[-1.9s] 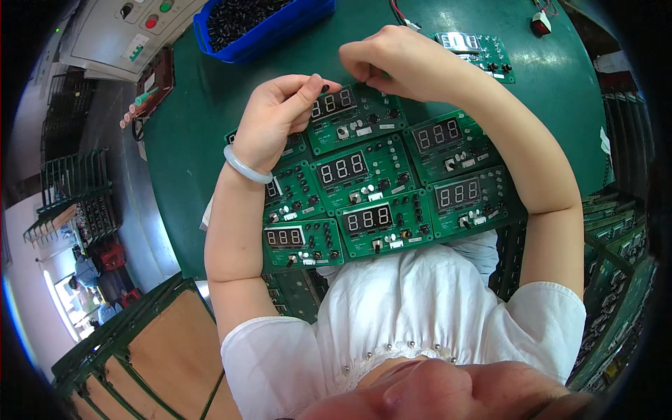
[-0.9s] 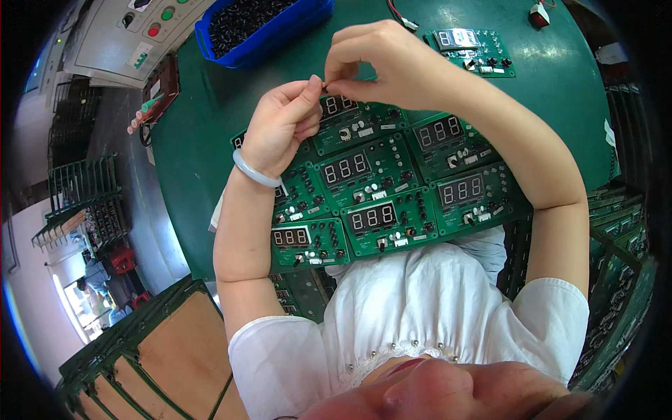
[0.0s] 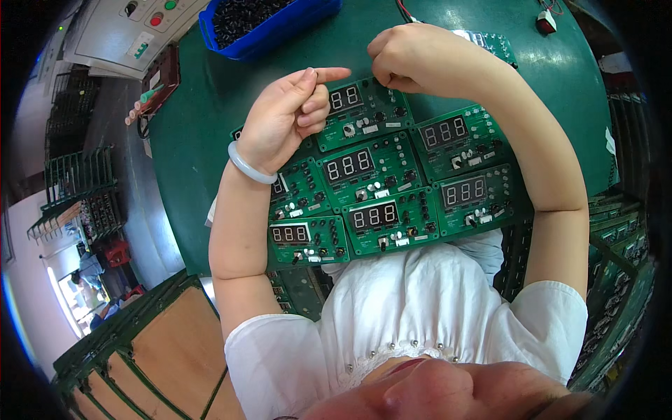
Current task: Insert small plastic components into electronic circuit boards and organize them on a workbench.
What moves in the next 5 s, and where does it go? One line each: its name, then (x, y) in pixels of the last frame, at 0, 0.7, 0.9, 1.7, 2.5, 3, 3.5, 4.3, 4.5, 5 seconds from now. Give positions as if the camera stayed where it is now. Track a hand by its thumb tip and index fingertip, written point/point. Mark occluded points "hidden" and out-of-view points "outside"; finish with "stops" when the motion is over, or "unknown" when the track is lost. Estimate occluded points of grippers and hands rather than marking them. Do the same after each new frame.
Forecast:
handful of small black plastic caps: hidden (322, 102) (333, 107) (335, 118) hidden hidden (314, 108) (351, 117) (352, 115) (344, 113)
small black plastic cap: hidden (327, 86) (332, 89) hidden hidden (391, 90) hidden hidden hidden hidden
left hand: (315, 70)/(346, 73) (319, 75)/(356, 89) (328, 83)/(352, 100) (324, 76)/(361, 110) (336, 115)/(363, 98) (338, 119)/(366, 102) (321, 86)/(350, 83) (340, 110)/(376, 92) (344, 110)/(377, 91) (339, 90)/(364, 84)
right hand: (402, 78)/(401, 78) (356, 82)/(349, 71) (347, 90)/(347, 79) (367, 107)/(356, 99) (385, 90)/(378, 85) (400, 87)/(400, 79) (395, 86)/(391, 80) (361, 101)/(353, 96) (357, 95)/(356, 89) (369, 103)/(368, 93)

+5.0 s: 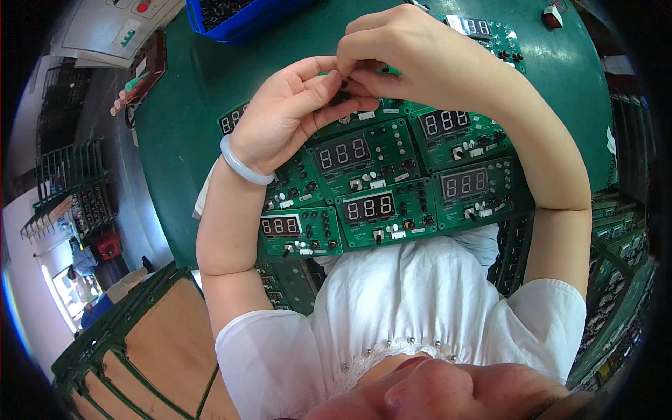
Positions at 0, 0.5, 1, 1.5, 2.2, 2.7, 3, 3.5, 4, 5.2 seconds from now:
small black plastic cap: (344, 83) (357, 83) (366, 80) (374, 78) hidden hidden hidden hidden hidden hidden
left hand: (334, 71)/(361, 66) (340, 78)/(354, 72) (325, 94)/(349, 93) (325, 109)/(358, 91) (332, 111)/(358, 98) (332, 111)/(353, 98) (326, 107)/(366, 83) (325, 112)/(371, 91) (323, 104)/(360, 78) (268, 56)/(282, 37)
right hand: (367, 86)/(366, 75) (380, 88)/(373, 77) (384, 84)/(382, 80) (395, 78)/(393, 72) (395, 79)/(390, 75) (390, 75)/(383, 74) (395, 67)/(397, 62) (395, 69)/(393, 64) (385, 60)/(372, 54) unknown

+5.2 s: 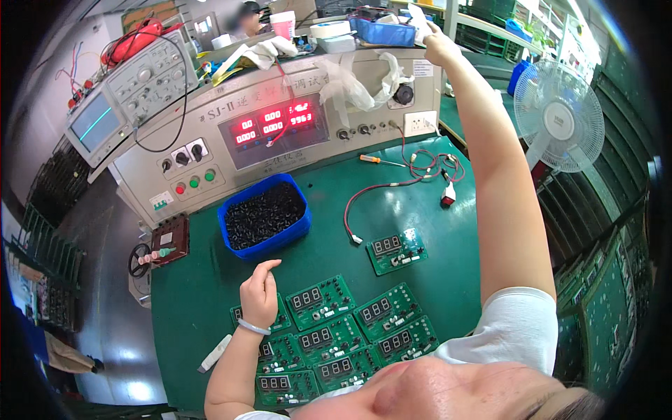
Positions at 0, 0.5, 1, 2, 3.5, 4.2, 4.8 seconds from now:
white tissue pack: (419, 24) (427, 46) (427, 196) (413, 205) stops
left hand: (269, 273)/(278, 261) (268, 273)/(277, 261) (275, 272)/(286, 261) (266, 354)/(285, 343) (398, 390)/(411, 384) (403, 391)/(415, 387) (405, 393)/(416, 389)
right hand: (432, 51)/(426, 44) (434, 80)/(434, 59) (429, 193)/(417, 182) unknown

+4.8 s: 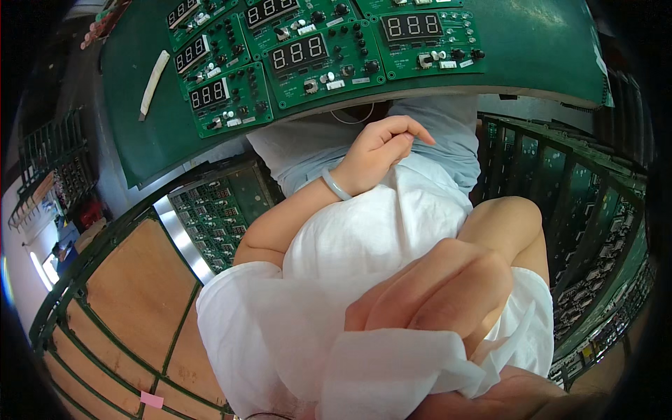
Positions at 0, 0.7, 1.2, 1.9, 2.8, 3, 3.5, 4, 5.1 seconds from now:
white paper tissue: (373, 355) (367, 342) (376, 336) (353, 351) (242, 412) (248, 395) (311, 369) (428, 386) (465, 418)
left hand: (412, 143)/(429, 143) (416, 145)/(429, 151) (419, 143)/(431, 150) (416, 143)/(430, 149) (426, 140)/(437, 144) (422, 141)/(434, 146) (418, 137)/(431, 142) (410, 137)/(423, 141) (410, 137)/(421, 139)
right hand: (463, 381)/(408, 367) (438, 378)/(393, 358) (457, 354)/(434, 351) (442, 368)/(415, 363) outside outside outside/(365, 383) (491, 408)/(450, 382) (568, 390)/(541, 405)

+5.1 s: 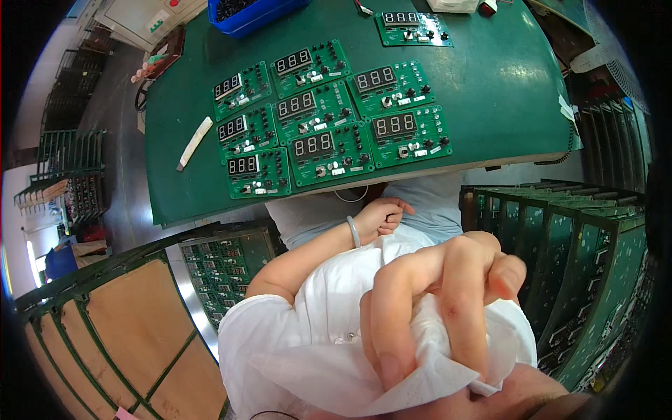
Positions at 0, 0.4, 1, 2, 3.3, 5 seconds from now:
white tissue pack: (454, 5) hidden hidden outside hidden hidden
white paper tissue: (415, 373) (423, 372) (400, 382) (620, 342) hidden hidden
left hand: (402, 212)/(412, 214) (403, 213)/(413, 215) (403, 213)/(413, 215) (454, 23)/outside unknown
right hand: (499, 349)/(485, 372) (487, 379)/(435, 378) (460, 379)/(369, 371) unknown

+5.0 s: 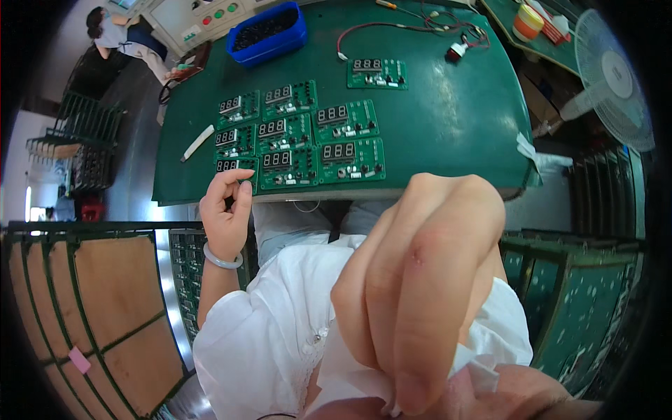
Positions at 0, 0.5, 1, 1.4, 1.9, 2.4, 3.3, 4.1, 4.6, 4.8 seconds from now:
white paper tissue: (362, 383) (272, 386) (274, 211) (277, 209) (221, 277) (241, 311) (243, 320) (244, 330) (245, 297) (269, 181)
handful of small black plastic caps: (229, 202) (251, 224) hidden hidden hidden hidden hidden hidden hidden hidden
left hand: (249, 182)/(250, 172) (270, 213)/(274, 207) (236, 265)/(280, 187) (280, 272)/(295, 210) (206, 311)/(211, 291) (220, 303)/(227, 315) (261, 302)/(262, 299) (275, 302)/(267, 297) (271, 260)/(268, 262) (270, 213)/(274, 207)
right hand: (483, 360)/(403, 361) (353, 397)/(278, 376) (304, 195)/(311, 172) (276, 226)/(306, 209) (260, 312)/(266, 314) (285, 327)/(267, 305) (245, 297)/(257, 305) (249, 307)/(256, 304) (243, 291)/(249, 275) (287, 215)/(278, 188)

